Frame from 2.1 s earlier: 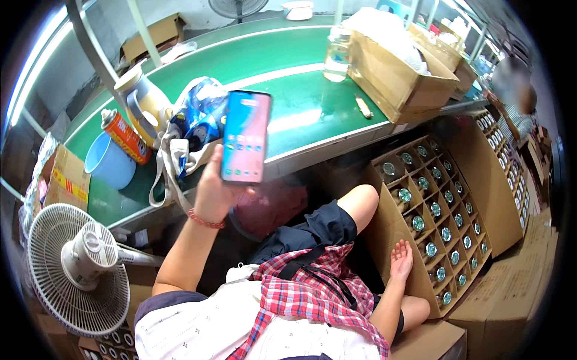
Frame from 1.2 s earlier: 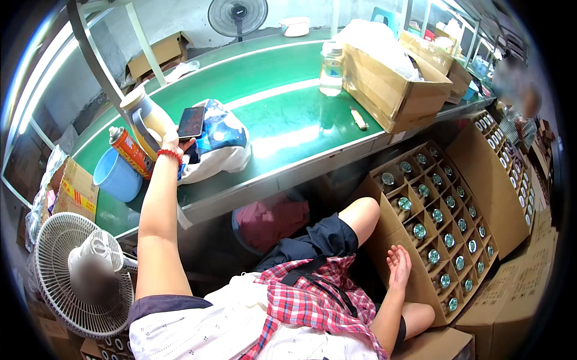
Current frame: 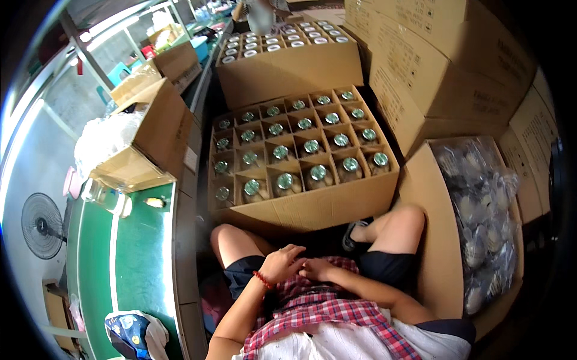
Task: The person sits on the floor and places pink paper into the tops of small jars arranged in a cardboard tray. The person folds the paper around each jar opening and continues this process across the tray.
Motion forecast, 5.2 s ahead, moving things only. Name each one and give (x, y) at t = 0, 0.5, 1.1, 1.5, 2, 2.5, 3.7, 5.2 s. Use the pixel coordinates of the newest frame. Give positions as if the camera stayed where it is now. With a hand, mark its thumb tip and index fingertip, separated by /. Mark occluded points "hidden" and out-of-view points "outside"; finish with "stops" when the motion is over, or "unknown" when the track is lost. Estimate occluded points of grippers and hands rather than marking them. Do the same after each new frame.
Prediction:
left hand: (304, 262)/(304, 251) (307, 258)/(308, 249) (296, 237)/(290, 235) (303, 239)/(300, 237) (292, 251)/(291, 243) (277, 311)/(253, 302) (238, 315)/(226, 314) (229, 328)/(216, 319)
right hand: (302, 273)/(299, 271) (299, 275)/(296, 276) (304, 280)/(304, 277) (300, 244)/(299, 239) (307, 257)/(307, 249) (298, 245)/(294, 240) (315, 264)/(314, 259) (309, 265)/(303, 260)

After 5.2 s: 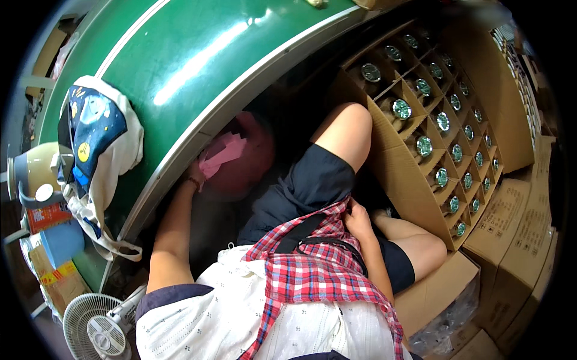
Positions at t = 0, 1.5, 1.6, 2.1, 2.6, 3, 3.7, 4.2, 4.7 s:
stack of pink papers: (222, 154) (237, 161) (251, 146) (456, 96) (457, 126) (442, 113) (447, 118) (449, 117) (450, 124)
pink paper slip: hidden hidden hidden hidden (458, 178) (456, 195) (456, 185) (456, 221) (458, 222)
left hand: (201, 171)/(198, 149) (208, 182)/(209, 158) (217, 164)/(225, 137) (437, 102)/(439, 98) (440, 145)/(444, 140) (427, 131)/(431, 121) (432, 136)/(436, 129) (434, 136)/(437, 128) (433, 141)/(439, 133)
right hand: (343, 209)/(342, 198) (347, 212)/(345, 205) (350, 215)/(349, 210) (442, 182)/(439, 168) (455, 183)/(451, 180) (462, 204)/(466, 200) (454, 191)/(463, 189) (456, 227)/(455, 226) (457, 215)/(459, 213)

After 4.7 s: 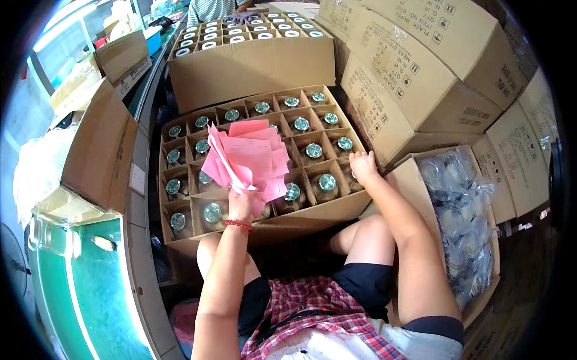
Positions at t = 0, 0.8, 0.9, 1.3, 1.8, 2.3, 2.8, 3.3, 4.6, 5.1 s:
stack of pink papers: (248, 160) (259, 160) (261, 161) (261, 159) (268, 166) (267, 165) (269, 166) (267, 166) (267, 165) (257, 169)
pink paper slip: hidden hidden hidden (286, 160) (315, 149) (318, 155) (346, 148) (342, 148) stops
left hand: (257, 188)/(253, 177) (272, 187)/(269, 177) (275, 190)/(273, 180) (277, 183)/(274, 174) (267, 183)/(264, 178) (264, 187)/(261, 180) (264, 186)/(262, 180) (263, 187)/(260, 179) (264, 181)/(259, 175) (222, 173)/(222, 171)
right hand: (357, 163)/(356, 160) (276, 173)/(276, 138) (277, 168)/(274, 145) (298, 149)/(294, 142) (326, 142)/(327, 136) (328, 157)/(324, 151) (347, 143)/(347, 141) (343, 141)/(346, 134) (344, 140)/(341, 134) (348, 141)/(348, 141)

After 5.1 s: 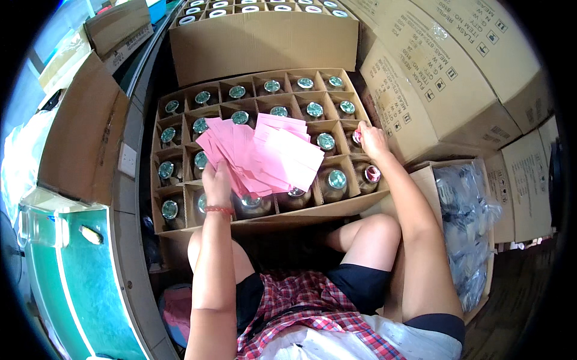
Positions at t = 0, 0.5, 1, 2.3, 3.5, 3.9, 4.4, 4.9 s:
pink paper slip: hidden (195, 140) (308, 147) (345, 106) stops
pink paper slip: hidden hidden hidden (272, 135) (343, 80) (338, 84) (333, 83) (333, 81)
pink paper slip: hidden hidden hidden hidden hidden (276, 132) (263, 128) (252, 132)
left hand: (222, 157)/(222, 154) (200, 157)/(203, 152) (285, 146)/(282, 144) (276, 131)/(273, 127) (269, 132)/(272, 133) (277, 133)/(280, 135) (259, 131)/(265, 132) (249, 132)/(252, 128)
right hand: (364, 134)/(363, 134) (362, 147)/(358, 141) (297, 133)/(289, 128) (345, 107)/(350, 99) (350, 73)/(347, 73) (339, 83)/(341, 81) (335, 82)/(343, 73) (274, 164)/(271, 125)

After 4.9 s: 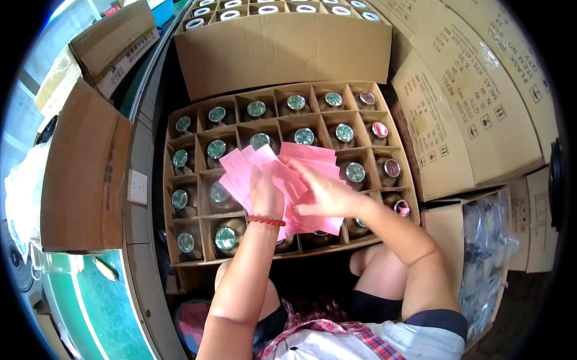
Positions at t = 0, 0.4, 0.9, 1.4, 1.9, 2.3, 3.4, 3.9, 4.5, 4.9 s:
pink paper slip: (275, 167) (299, 114) (337, 98) stops
pink paper slip: hidden hidden hidden hidden (320, 185) (325, 163) (361, 126) (349, 133) (342, 133) (341, 133)
pink paper slip: hidden hidden hidden hidden hidden hidden hidden hidden (337, 183) (304, 163)
left hand: (271, 163)/(275, 158) (303, 163)/(286, 151) (319, 209)/(314, 177) (321, 193)/(316, 176) (316, 189)/(311, 185) (301, 163)/(294, 158) (328, 208)/(322, 179) (319, 197)/(315, 185) (328, 195)/(317, 188) (298, 167)/(290, 166)
right hand: (300, 202)/(297, 155) (322, 132)/(318, 124) (349, 93)/(346, 93) (335, 97)/(332, 88) (344, 138)/(345, 127) (348, 173)/(346, 169) (374, 130)/(368, 124) (354, 125)/(359, 122) (344, 138)/(344, 132) (341, 140)/(341, 123)

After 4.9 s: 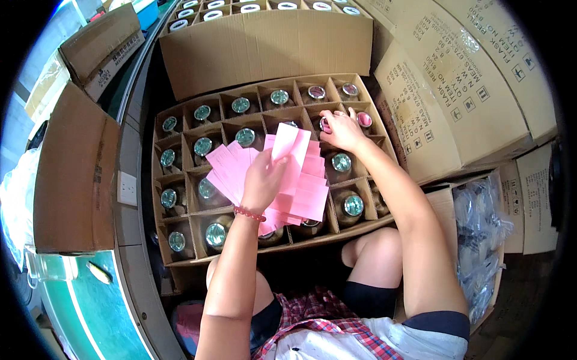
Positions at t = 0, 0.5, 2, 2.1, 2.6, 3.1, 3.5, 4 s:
pink paper slip: (289, 155) (288, 150) (301, 161) (300, 165) (345, 164) (338, 161) stops
left hand: (284, 159)/(276, 158) (275, 154)/(273, 149) (289, 160)/(293, 156) (294, 161)/(301, 157) (304, 166)/(283, 161) (300, 175)/(286, 166) (306, 177)/(289, 158) (304, 177)/(294, 169)
right hand: (326, 132)/(326, 116) (329, 125)/(329, 124) (311, 187)/(305, 166) (317, 193)/(311, 166) (362, 169)/(357, 161) (341, 155)/(344, 148) (350, 171)/(345, 162) (345, 167)/(340, 159)

